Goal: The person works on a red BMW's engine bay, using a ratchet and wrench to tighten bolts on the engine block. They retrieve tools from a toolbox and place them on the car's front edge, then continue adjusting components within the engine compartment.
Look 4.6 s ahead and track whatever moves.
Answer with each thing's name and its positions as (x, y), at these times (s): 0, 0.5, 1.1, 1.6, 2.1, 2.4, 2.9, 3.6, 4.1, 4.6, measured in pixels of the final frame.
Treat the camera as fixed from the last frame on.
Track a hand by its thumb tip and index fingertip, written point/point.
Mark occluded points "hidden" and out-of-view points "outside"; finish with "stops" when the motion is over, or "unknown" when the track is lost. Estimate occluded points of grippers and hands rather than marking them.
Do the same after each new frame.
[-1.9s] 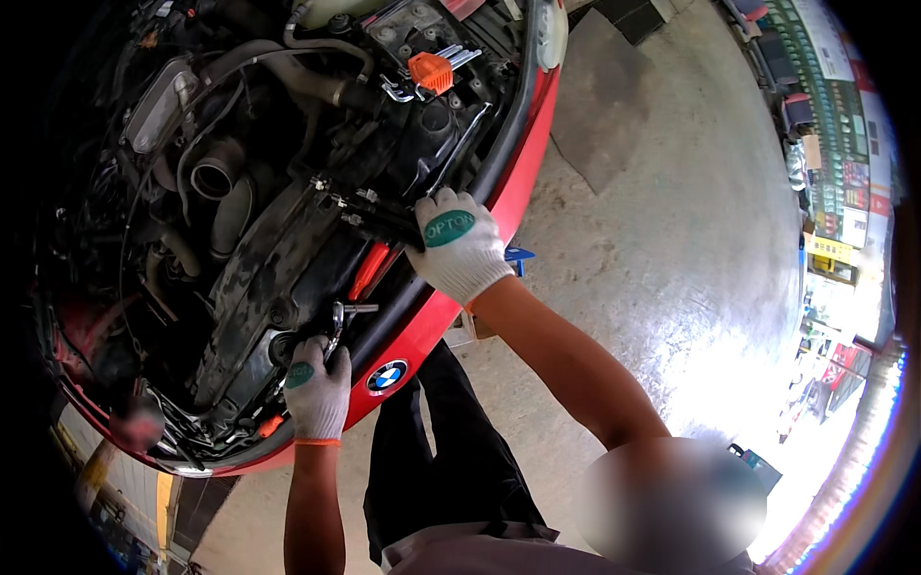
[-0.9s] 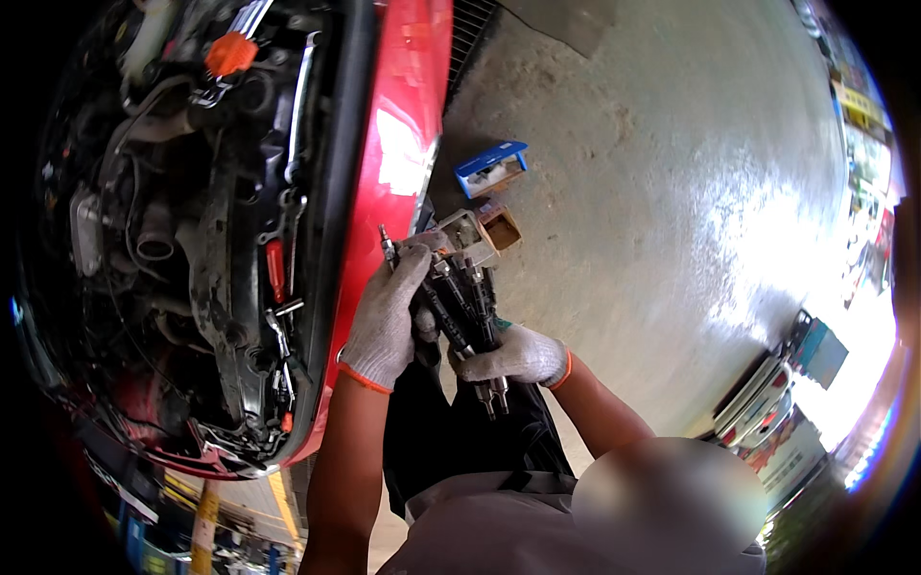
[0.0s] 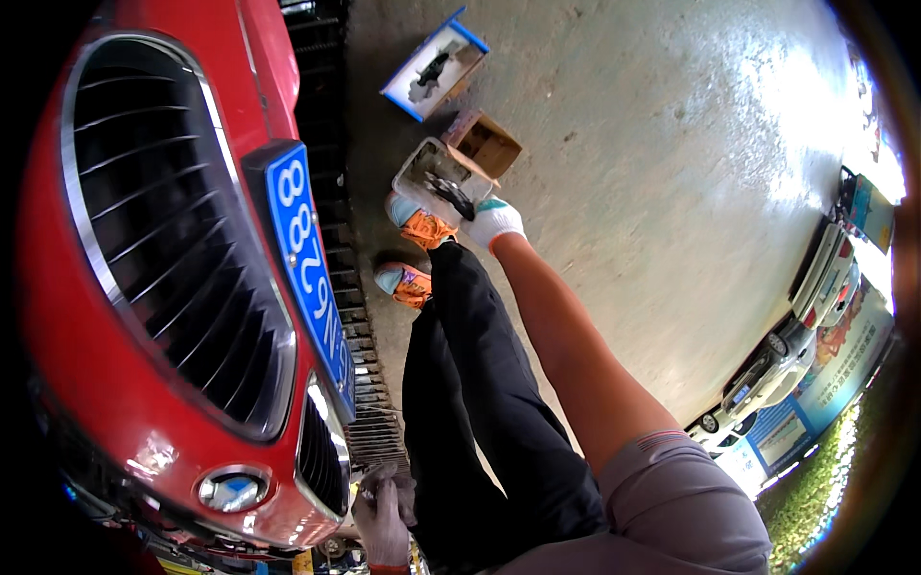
bunch of black ignition coils: (452, 194) (437, 167) (436, 182) (436, 182) hidden hidden hidden hidden hidden hidden
black-handled socket driver: (374, 500) (382, 494) (384, 532) outside (125, 480) (73, 405) (76, 405) (67, 442) (108, 490) outside
small chrome socket: hidden hidden hidden (190, 561) (98, 457) (62, 385) (64, 384) hidden (94, 470) (145, 530)
left hand: (387, 483)/(388, 468) (385, 470)/(393, 458) (391, 518)/(391, 483) outside (109, 465)/(94, 427) (73, 389)/(47, 357) (80, 390)/(59, 378) unknown
right hand: (462, 222)/(477, 217) (450, 188)/(455, 187) (457, 282)/(435, 272) unknown

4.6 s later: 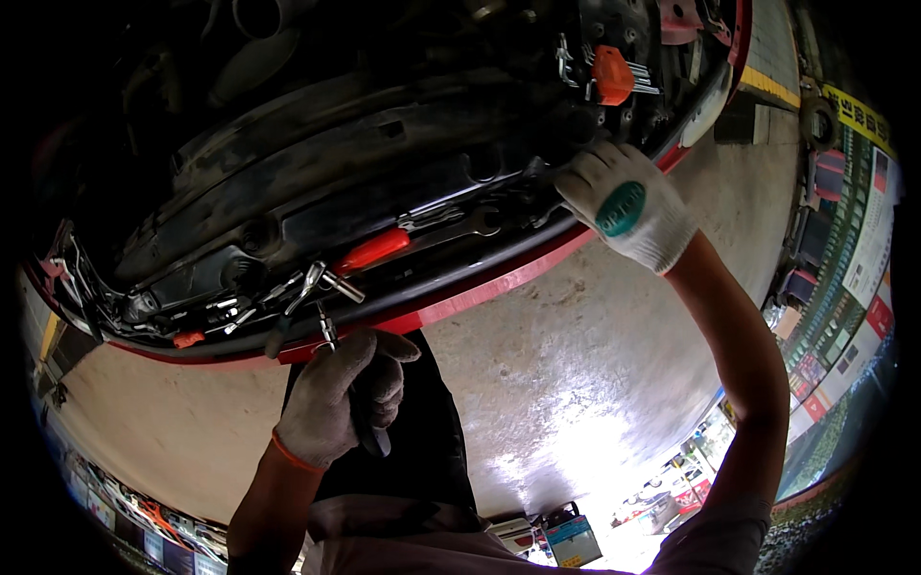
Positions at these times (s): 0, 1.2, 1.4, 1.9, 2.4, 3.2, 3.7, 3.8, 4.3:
black-handled socket driver: (354, 388) (320, 412) (316, 412) (298, 419) (278, 415) (323, 412) (310, 443) (309, 450) (337, 429)
small chrome socket: (327, 325) (285, 362) (284, 362) (264, 371) (226, 360) (271, 354) (260, 394) (267, 400) (325, 387)
left hand: (361, 331)/(409, 354) (320, 363)/(358, 377) (316, 366)/(354, 379) (296, 375)/(334, 388) (256, 359)/(307, 356) (313, 360)/(360, 345) (313, 409)/(339, 387) (316, 413)/(338, 393) (350, 404)/(363, 390)
right hand: (572, 192)/(567, 182) (473, 216)/(486, 207) (517, 194)/(541, 182) (523, 181)/(545, 178) (567, 208)/(565, 190) (358, 407)/(348, 371) (337, 433)/(337, 413) (334, 441)/(337, 424) (371, 415)/(370, 404)

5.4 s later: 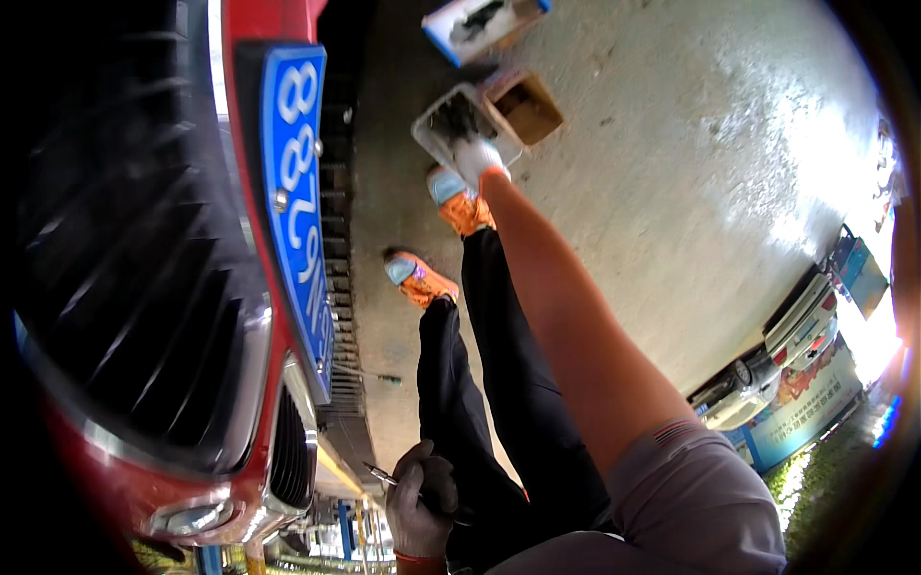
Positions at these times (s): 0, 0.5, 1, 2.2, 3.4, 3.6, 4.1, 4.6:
black-handled socket driver: (412, 490) outside outside outside hidden hidden hidden hidden
small chrome socket: (377, 471) outside outside outside hidden hidden hidden hidden
left hand: (419, 471)/(431, 451) outside outside outside outside/(287, 564) outside/(288, 565) outside/(284, 571) outside
right hand: (453, 154)/(457, 154) (477, 544)/(436, 496) outside outside (190, 477)/(177, 442) (206, 476)/(192, 440) (191, 466)/(179, 437) (172, 411)/(169, 381)

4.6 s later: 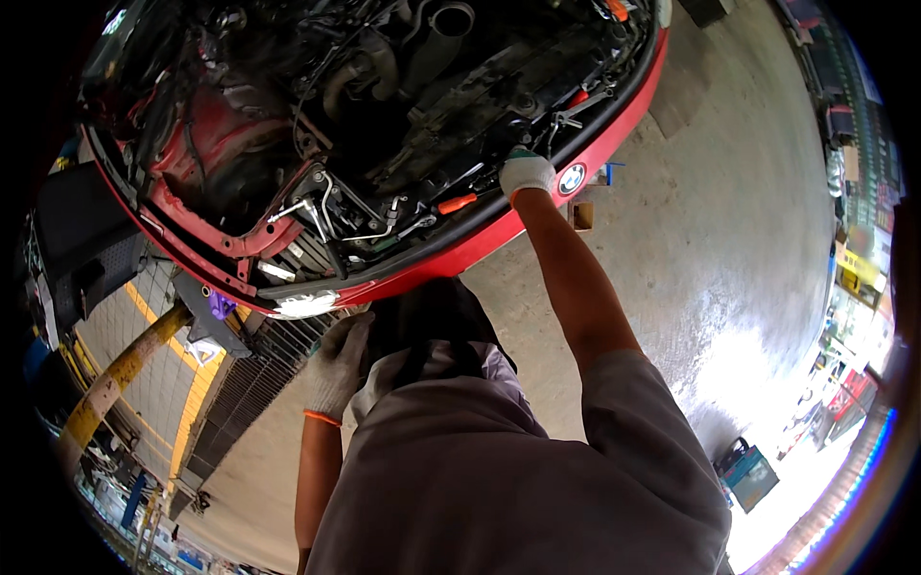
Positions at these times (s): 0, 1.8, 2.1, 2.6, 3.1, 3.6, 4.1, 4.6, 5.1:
black-handled socket driver: hidden (384, 432) (389, 427) (414, 369) (432, 196) (395, 296) (371, 459) (310, 466) (266, 468)
small chrome socket: hidden (348, 436) (357, 434) (399, 377) (441, 178) hidden hidden hidden hidden
left hand: (363, 324)/(371, 320) (399, 437)/(394, 405) (395, 430)/(385, 403) (435, 367)/(427, 346) (453, 186)/(446, 187) (405, 264)/(412, 273) (349, 444)/(361, 440) (418, 453)/(419, 449) (253, 465)/(257, 459)
right hand: (514, 162)/(518, 157) (438, 410)/(427, 398) (432, 408)/(423, 393) (471, 333)/(463, 332) (566, 339)/(557, 332) (526, 310)/(514, 303) (328, 352)/(322, 351) (429, 326)/(433, 321) (211, 355)/(218, 345)

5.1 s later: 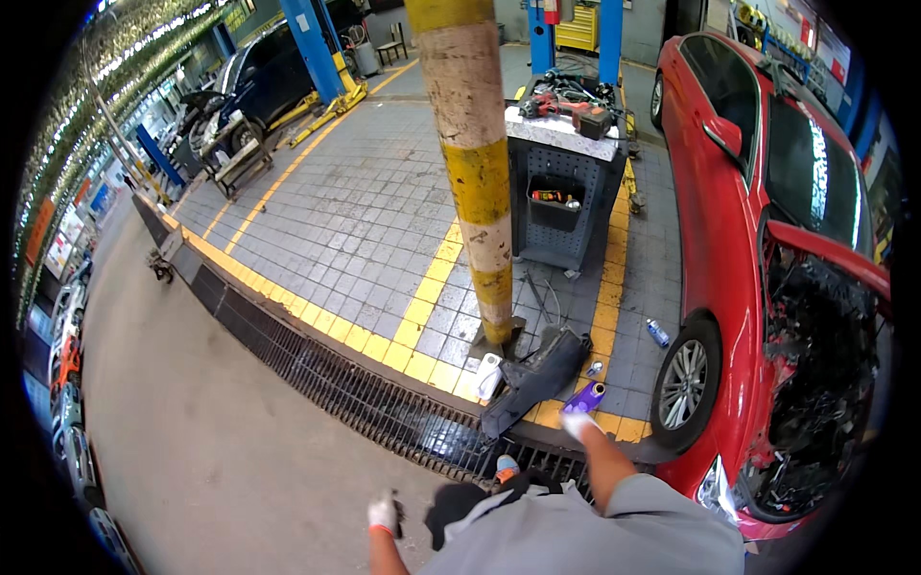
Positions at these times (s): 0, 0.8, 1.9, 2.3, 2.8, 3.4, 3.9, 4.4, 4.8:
black-handled socket driver: (397, 517) (298, 346) (377, 142) (401, 100) (387, 110) (430, 90) (433, 91) (469, 86) (468, 81)
short silver socket: hidden hidden hidden (527, 138) (527, 138) (527, 140) (515, 120) (485, 75) (483, 71)
left hand: (388, 497)/(396, 499) (303, 322)/(306, 333) (353, 171)/(352, 178) (412, 96)/(412, 102) (399, 112)/(393, 117) (443, 92)/(439, 98) (446, 95)/(443, 101) (471, 86)/(474, 92) (471, 81)/(474, 87)
right hand: (554, 420)/(556, 421) (443, 235)/(436, 237) (449, 164)/(458, 177) (478, 151)/(477, 161) (520, 156)/(522, 163) (521, 160)/(523, 166) (513, 141)/(512, 147) (476, 88)/(476, 91) (473, 83)/(474, 86)

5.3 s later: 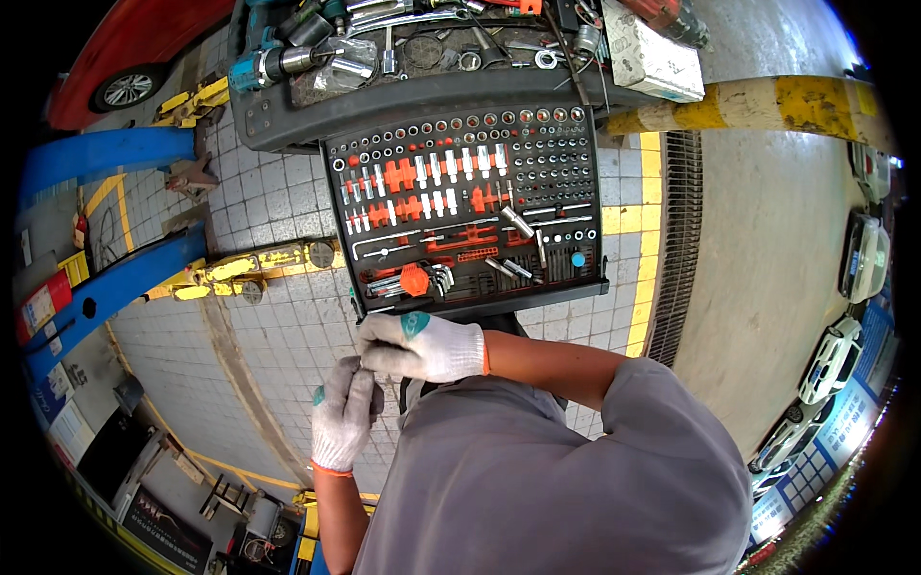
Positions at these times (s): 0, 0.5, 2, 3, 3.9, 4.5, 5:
black-handled socket driver: (371, 395) (364, 379) (386, 381) hidden hidden hidden hidden
short silver socket: (361, 361) (387, 307) (384, 381) (453, 127) hidden hidden hidden
left hand: (363, 370)/(372, 366) (361, 363)/(370, 353) (391, 385)/(381, 365) (389, 378)/(389, 378) (384, 377)/(385, 376) (385, 369)/(386, 368) (383, 369)/(383, 370)
right hand: (373, 355)/(370, 350) (401, 305)/(385, 305) (411, 350)/(400, 352) (460, 142)/(468, 133) (449, 147)/(455, 140) (453, 146)/(466, 135) (450, 160)/(450, 156)

